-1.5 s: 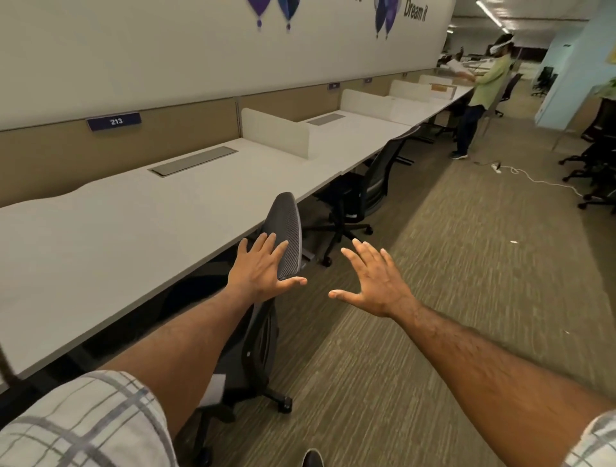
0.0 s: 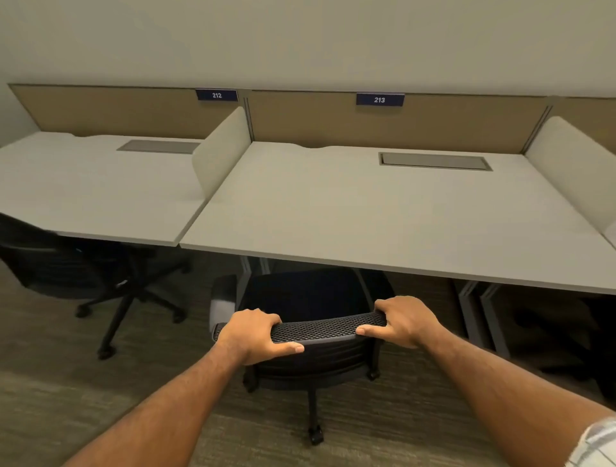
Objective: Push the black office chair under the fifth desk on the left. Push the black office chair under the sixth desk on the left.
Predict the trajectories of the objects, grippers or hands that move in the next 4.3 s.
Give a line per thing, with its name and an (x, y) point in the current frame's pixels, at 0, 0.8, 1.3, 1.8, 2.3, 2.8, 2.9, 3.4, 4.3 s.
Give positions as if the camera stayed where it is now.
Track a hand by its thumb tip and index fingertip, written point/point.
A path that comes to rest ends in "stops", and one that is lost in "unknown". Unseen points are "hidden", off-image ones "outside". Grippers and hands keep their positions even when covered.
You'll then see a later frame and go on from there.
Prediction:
black mesh-back office chair: (310, 347) (330, 333) (351, 322) (359, 315) (364, 312) (403, 308) stops
left hand: (303, 346)/(279, 330) (317, 305)/(301, 295) (355, 275)/(340, 262) (378, 262)/(358, 250) (386, 259)/(365, 245) (478, 242)/(457, 201) (517, 236)/(496, 191) outside outside
right hand: (355, 329)/(385, 325) (375, 297)/(396, 305) (408, 272)/(427, 255) (432, 258)/(445, 243) (440, 253)/(452, 236) (505, 249)/(523, 214) (539, 244)/(563, 206) outside outside

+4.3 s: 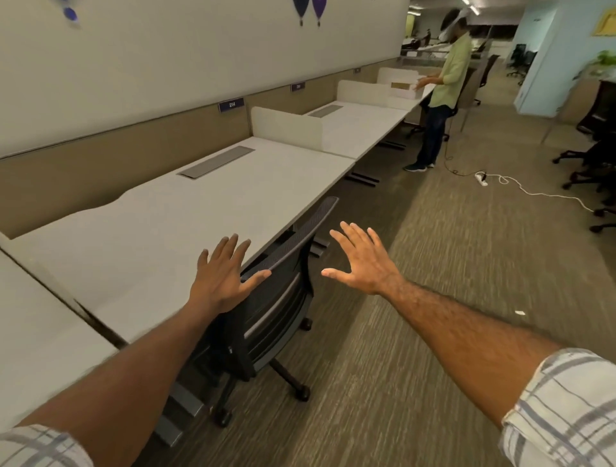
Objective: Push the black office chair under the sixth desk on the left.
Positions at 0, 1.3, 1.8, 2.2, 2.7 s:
black mesh-back office chair: (271, 300) (291, 288) (300, 275) (301, 258) (301, 244)
left hand: (266, 268)/(246, 240) (325, 231)/(295, 248) (331, 212)/(304, 229) (326, 201)/(302, 214) (325, 187)/(304, 201)
right hand: (325, 268)/(335, 230) (322, 209)/(335, 212) (328, 197)/(337, 201) (328, 184)/(334, 190) (327, 174)/(324, 180)

